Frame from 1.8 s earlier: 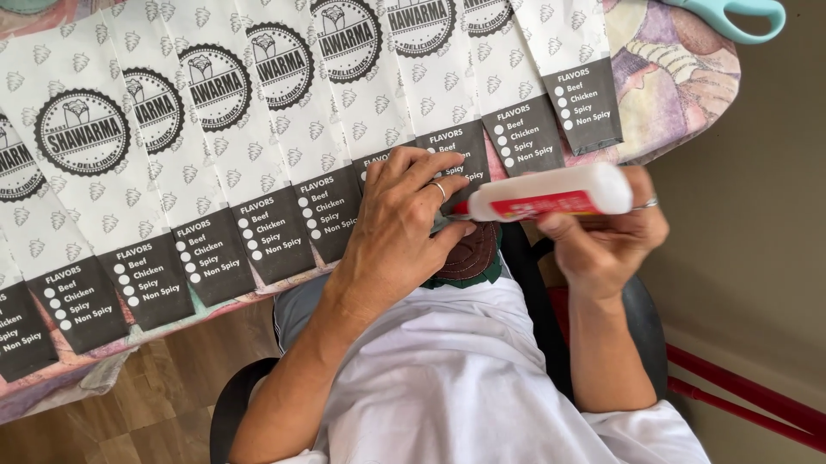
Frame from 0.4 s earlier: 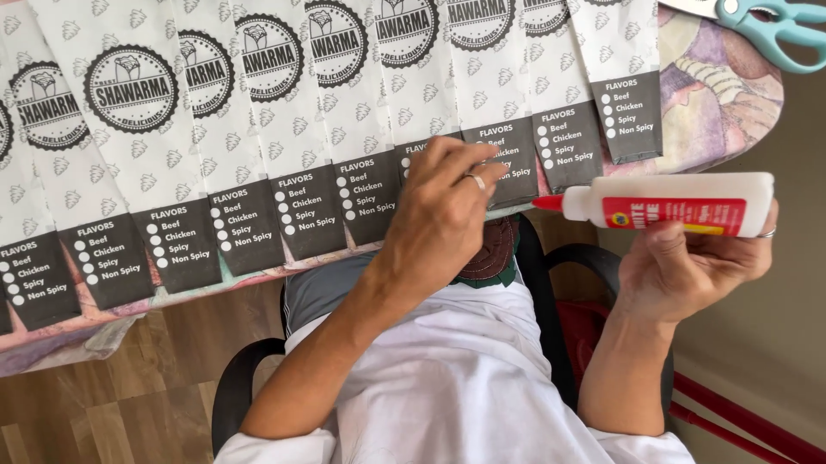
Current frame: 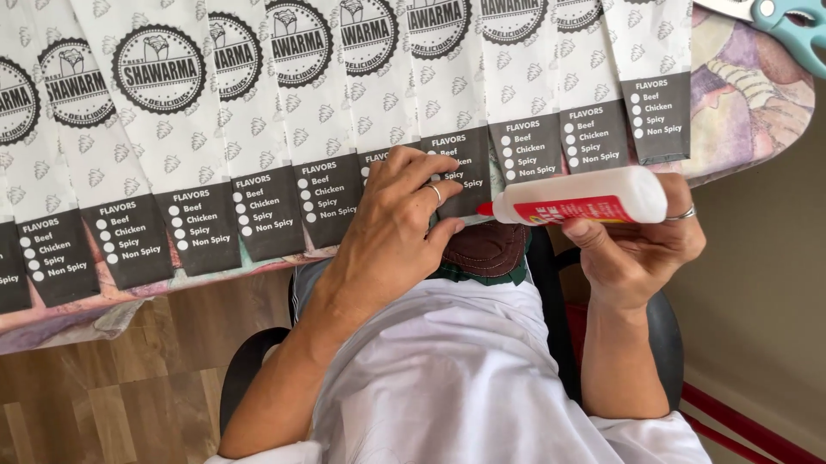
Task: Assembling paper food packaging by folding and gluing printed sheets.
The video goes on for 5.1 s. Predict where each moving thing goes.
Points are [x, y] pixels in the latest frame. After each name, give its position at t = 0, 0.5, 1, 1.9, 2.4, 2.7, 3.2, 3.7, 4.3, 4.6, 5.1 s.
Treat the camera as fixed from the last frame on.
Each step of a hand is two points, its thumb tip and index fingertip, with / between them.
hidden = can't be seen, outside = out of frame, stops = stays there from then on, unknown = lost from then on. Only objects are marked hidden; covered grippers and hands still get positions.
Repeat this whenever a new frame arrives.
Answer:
white glue bottle with red label and nozzle: [576, 200] [588, 202] [605, 203] [536, 205] [538, 199] [485, 208] [497, 204] [528, 205] [507, 203] [487, 204] [468, 201]
left hand: [461, 222]/[459, 185] [453, 232]/[457, 186] [460, 215]/[456, 190] [426, 194]/[454, 185] [393, 214]/[392, 193] [397, 243]/[393, 194] [397, 243]/[393, 197] [397, 224]/[391, 201] [364, 207]/[391, 199] [364, 207]/[389, 199] [330, 232]/[328, 215]
right hand: [572, 224]/[623, 202] [589, 222]/[634, 207] [612, 221]/[642, 211] [534, 227]/[575, 200] [542, 224]/[587, 202] [482, 228]/[527, 212] [493, 228]/[546, 209] [533, 231]/[597, 180] [507, 226]/[549, 211] [487, 227]/[531, 198] [468, 222]/[506, 209]

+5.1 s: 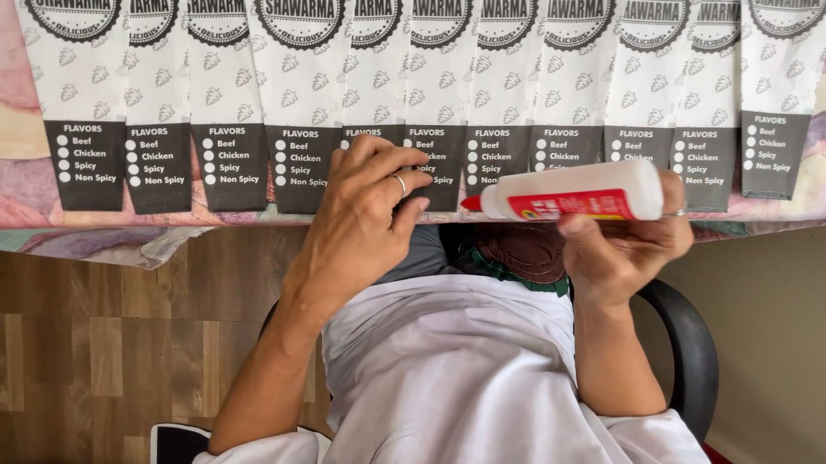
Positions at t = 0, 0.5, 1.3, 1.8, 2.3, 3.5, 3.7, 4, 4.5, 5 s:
white glue bottle with red label and nozzle: [569, 195] [498, 191] [553, 198] [553, 196] [564, 192] [459, 179] [418, 180] [484, 182] [478, 184] [448, 182]
left hand: [426, 199]/[429, 182] [419, 222]/[426, 182] [425, 205]/[428, 183] [387, 191]/[428, 181] [397, 185]/[428, 181] [361, 223]/[361, 188] [364, 223]/[357, 187] [360, 206]/[360, 191] [321, 199]/[361, 189] [322, 196]/[358, 189]
right hand: [569, 215]/[605, 210] [495, 213]/[535, 188] [550, 221]/[611, 227] [552, 216]/[588, 217] [565, 213]/[642, 192] [455, 206]/[500, 169] [419, 204]/[458, 171] [485, 210]/[531, 209] [477, 208]/[518, 208] [445, 207]/[487, 177]

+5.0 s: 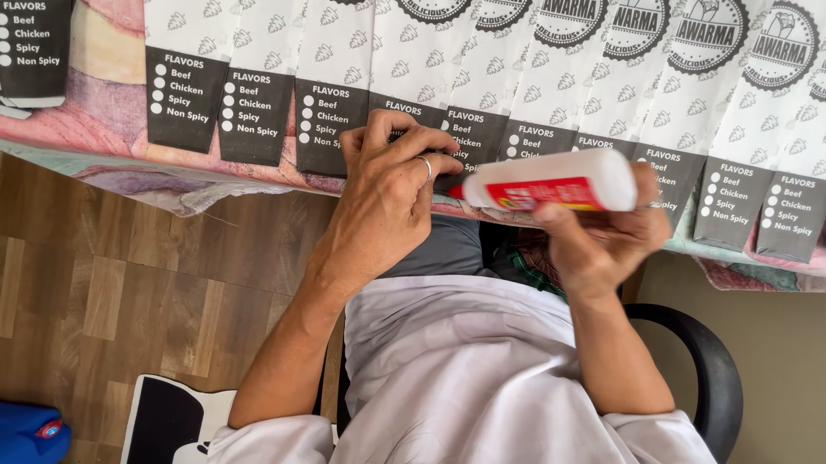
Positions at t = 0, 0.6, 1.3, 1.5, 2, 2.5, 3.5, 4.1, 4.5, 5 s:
white glue bottle with red label and nozzle: [547, 183] [489, 168] [477, 160] [450, 152] [487, 165] [476, 164] [376, 135] [362, 129] [430, 140] [439, 144]
left hand: [418, 175]/[458, 174] [379, 196]/[389, 157] [373, 200]/[388, 160] [375, 198]/[381, 167] [387, 184]/[392, 159] [355, 176]/[390, 157] [306, 190]/[313, 149] [303, 193]/[313, 153] [318, 169]/[318, 150] [295, 168]/[317, 148]
right hand: [541, 208]/[587, 185] [484, 191]/[531, 164] [471, 184]/[525, 166] [445, 177]/[486, 153] [480, 189]/[531, 163] [471, 187]/[515, 156] [372, 159]/[403, 131] [359, 155]/[388, 128] [421, 168]/[479, 146] [432, 167]/[480, 157]

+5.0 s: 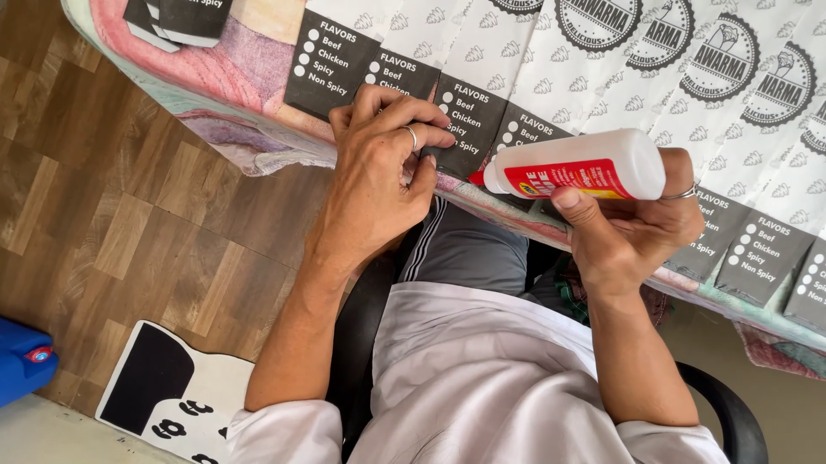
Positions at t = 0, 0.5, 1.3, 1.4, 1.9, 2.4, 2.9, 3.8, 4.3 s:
white glue bottle with red label and nozzle: [572, 168] [579, 163] [487, 100] [479, 101] [465, 103] [452, 99] [447, 103] [490, 90] [340, 50]
left hand: [423, 159]/[452, 145] [404, 156]/[450, 144] [371, 120]/[374, 111] [366, 136]/[375, 110] [346, 154]/[372, 114] [362, 142]/[372, 112] [352, 132]/[372, 113] [294, 81]/[312, 57] [279, 114]/[299, 76]
right hand: [561, 188]/[610, 189] [570, 185]/[626, 166] [486, 126]/[544, 105] [477, 127]/[534, 105] [466, 127]/[518, 116] [453, 124]/[503, 101] [446, 128]/[498, 105] [493, 117]/[564, 114] [348, 74]/[387, 67]

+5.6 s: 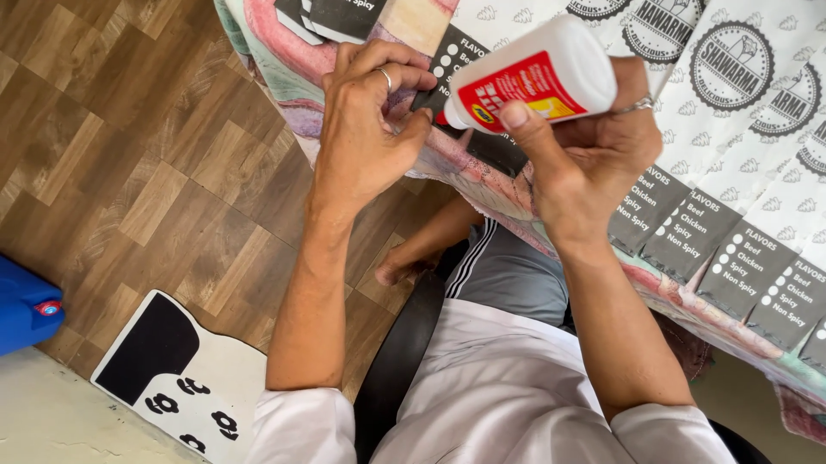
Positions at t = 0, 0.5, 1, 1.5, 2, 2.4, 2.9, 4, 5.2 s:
white glue bottle with red label and nozzle: [527, 81] [507, 75] [531, 79] outside outside outside stops
left hand: [420, 114]/[432, 91] [397, 100]/[431, 90] [412, 105]/[446, 94] [318, 172]/[300, 220] outside outside outside outside outside
right hand: [508, 100]/[560, 96] [492, 96]/[537, 74] [497, 101]/[521, 75] outside outside outside outside outside outside

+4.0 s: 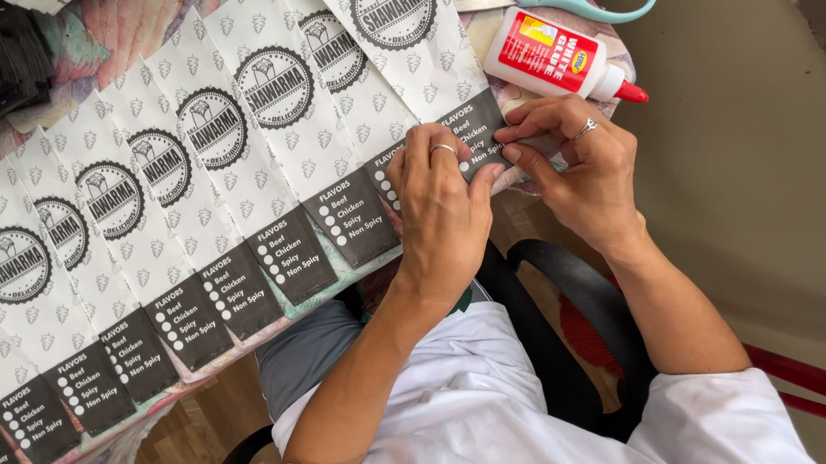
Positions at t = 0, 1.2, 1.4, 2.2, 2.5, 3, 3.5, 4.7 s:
left hand: [499, 167]/[470, 161] [414, 229]/[416, 227] [408, 224]/[414, 227] [420, 208]/[407, 202] [398, 229]/[414, 207] [357, 264]/[354, 260] [349, 250]/[340, 269] [294, 306]/[285, 289]
right hand: [504, 146]/[526, 136] [458, 208]/[455, 204] [463, 196]/[456, 200] [436, 186]/[445, 186] [448, 178]/[438, 188] [391, 252]/[390, 239] [381, 231]/[392, 236] [332, 296]/[314, 280]

